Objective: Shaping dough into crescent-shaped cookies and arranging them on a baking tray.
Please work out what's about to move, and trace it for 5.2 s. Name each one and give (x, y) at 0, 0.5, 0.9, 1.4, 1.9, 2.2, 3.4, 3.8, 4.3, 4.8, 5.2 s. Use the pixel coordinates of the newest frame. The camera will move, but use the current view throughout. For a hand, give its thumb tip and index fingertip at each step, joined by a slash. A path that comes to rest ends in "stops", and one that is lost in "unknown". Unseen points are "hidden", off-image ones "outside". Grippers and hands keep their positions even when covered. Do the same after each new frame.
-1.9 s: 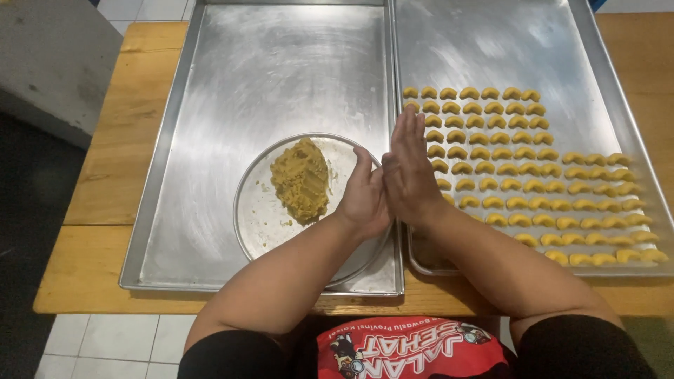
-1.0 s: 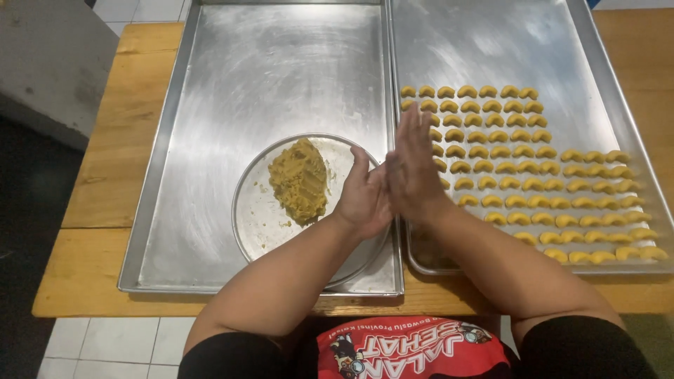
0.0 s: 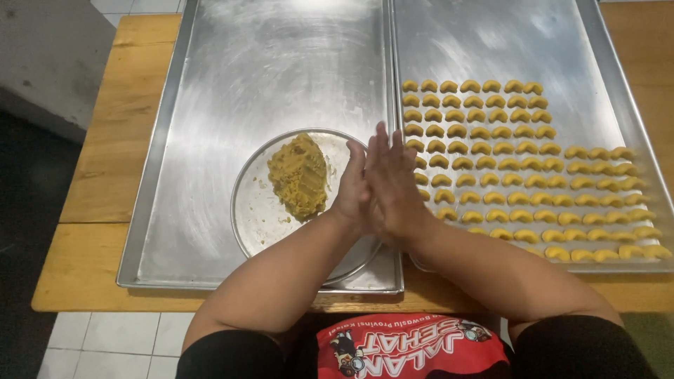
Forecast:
left hand: (350, 137)/(406, 139) (356, 144)/(408, 135) (357, 148)/(422, 161) (353, 141)/(422, 148) (338, 139)/(391, 135) (339, 136)/(415, 129) (326, 143)/(422, 131) (338, 144)/(416, 135) (336, 144)/(425, 136) (337, 141)/(423, 147) (330, 146)/(411, 143)
right hand: (359, 198)/(370, 141) (368, 195)/(385, 132) (371, 186)/(395, 120) (364, 187)/(384, 123) (353, 199)/(359, 147) (386, 174)/(401, 114) (381, 165)/(406, 113) (385, 167)/(406, 112) (382, 164)/(407, 114) (382, 162)/(411, 109) (390, 149)/(411, 103)

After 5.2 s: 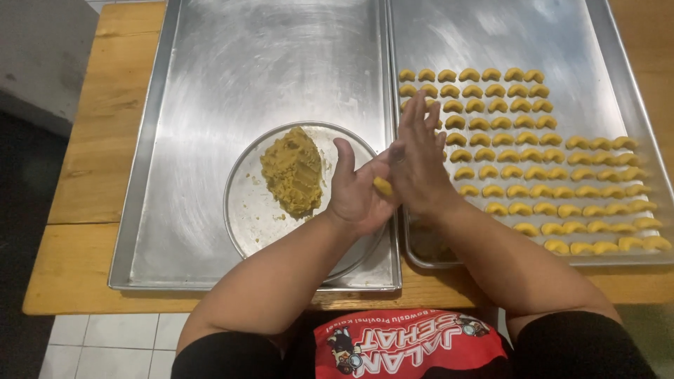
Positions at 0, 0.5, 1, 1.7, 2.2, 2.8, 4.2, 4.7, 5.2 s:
small yellow dough piece: (383, 187) (390, 182) (371, 177) (398, 174) (397, 177) (484, 189) (607, 126) stops
left hand: (327, 142)/(410, 138) (333, 142)/(420, 143) (305, 142)/(376, 130) (372, 157)/(392, 129) (371, 161)/(377, 130) (467, 186)/(448, 157) (578, 187)/(576, 178) (571, 183)/(567, 175) (572, 178)/(569, 171)
right hand: (389, 145)/(410, 96) (403, 143)/(428, 85) (365, 200)/(372, 167) (397, 179)/(400, 173) (396, 182)/(398, 174) (488, 192)/(490, 179) (613, 129)/(617, 121) (611, 122)/(614, 118) (620, 107)/(621, 102)

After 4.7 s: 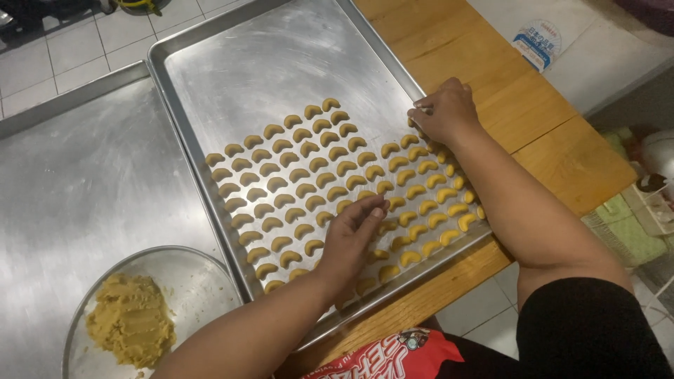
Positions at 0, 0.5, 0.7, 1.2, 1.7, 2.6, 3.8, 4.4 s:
small yellow dough piece: hidden hidden hidden hidden hidden (120, 341) hidden (82, 352)
left hand: (378, 211)/(382, 196) (369, 213)/(375, 198) (314, 230)/(320, 211) (59, 319)/(65, 291) (40, 326)/(55, 299) (78, 306)/(126, 274) (69, 334)/(145, 282) outside/(59, 283)
right hand: (415, 113)/(418, 107) (406, 104)/(407, 97) (367, 128)/(358, 121) (199, 296)/(180, 291) (145, 299)/(133, 297) (115, 350)/(110, 341) outside/(65, 311) (162, 301)/(166, 291)

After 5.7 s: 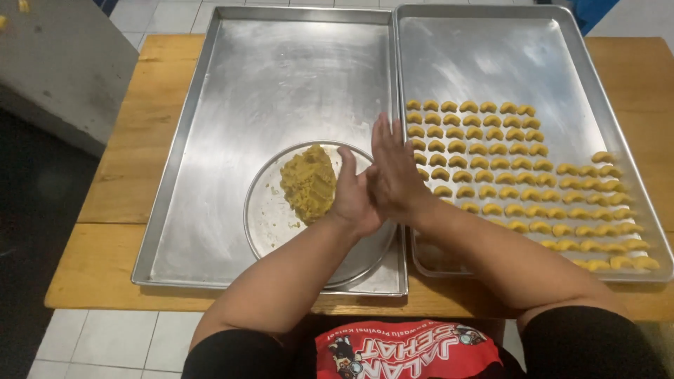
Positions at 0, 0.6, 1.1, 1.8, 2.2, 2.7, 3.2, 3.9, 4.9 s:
left hand: (332, 142)/(400, 148) (347, 152)/(391, 155) (337, 154)/(395, 152) (342, 153)/(399, 153) (348, 150)/(395, 142) (335, 151)/(391, 151) (341, 159)/(390, 134) (354, 153)/(429, 163) (336, 147)/(420, 153)
right hand: (368, 168)/(375, 123) (346, 218)/(342, 168) (364, 213)/(358, 175) (358, 204)/(358, 156) (362, 188)/(364, 148) (359, 202)/(360, 148) (342, 259)/(353, 169) (381, 171)/(398, 125) (348, 241)/(357, 161)

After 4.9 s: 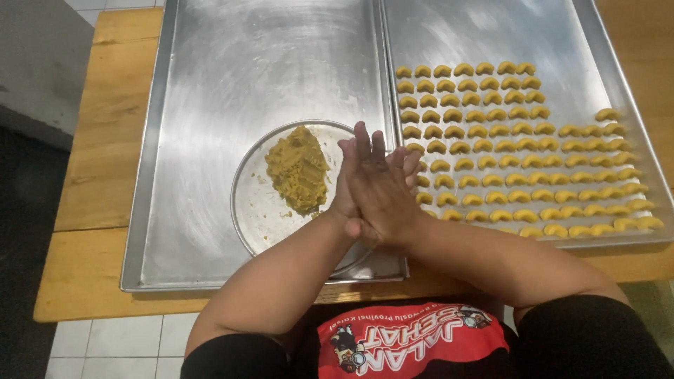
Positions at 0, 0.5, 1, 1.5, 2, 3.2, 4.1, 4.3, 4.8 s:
small yellow dough piece: hidden hidden hidden hidden (376, 180) (495, 182) (587, 112) (585, 113) (580, 115)
left hand: (322, 131)/(415, 132) (322, 149)/(391, 141) (324, 156)/(405, 125) (329, 150)/(409, 126) (320, 142)/(400, 135) (472, 149)/(457, 132) (594, 135)/(545, 132) (591, 137)/(545, 132) (584, 135)/(548, 129)
right hand: (342, 233)/(347, 145) (345, 232)/(373, 140) (372, 155)/(410, 87) (385, 144)/(420, 81) (409, 161)/(398, 104) (488, 188)/(487, 175) (590, 118)/(591, 110) (589, 120)/(589, 116) (586, 114)/(583, 109)

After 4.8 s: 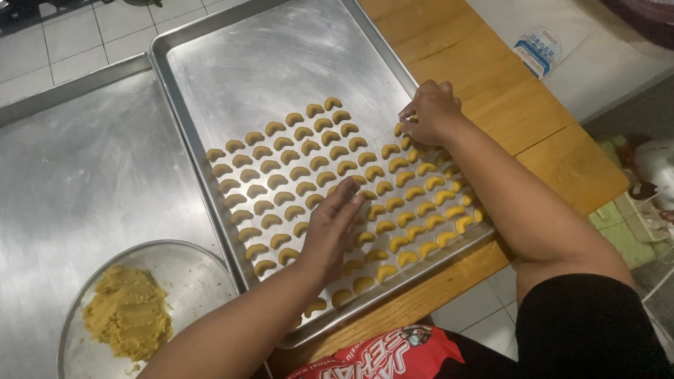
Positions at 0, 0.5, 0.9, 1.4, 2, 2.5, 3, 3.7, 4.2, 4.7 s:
small yellow dough piece: (399, 128) (396, 130) (394, 136) (390, 146) stops
left hand: (360, 191)/(351, 176) (355, 194)/(348, 179) (250, 228)/(258, 197) (4, 325)/(24, 288) (21, 317)/(51, 279) (91, 311)/(160, 273) (108, 305)/(182, 267) (60, 375)/(112, 362) outside (102, 360)/(137, 344)
right hand: (406, 124)/(403, 120) (402, 128)/(400, 124) (348, 143)/(346, 137) (175, 301)/(150, 300) (142, 305)/(169, 308) (155, 334)/(151, 327) (172, 337)/(170, 324) outside/(137, 267) outside/(123, 315) outside

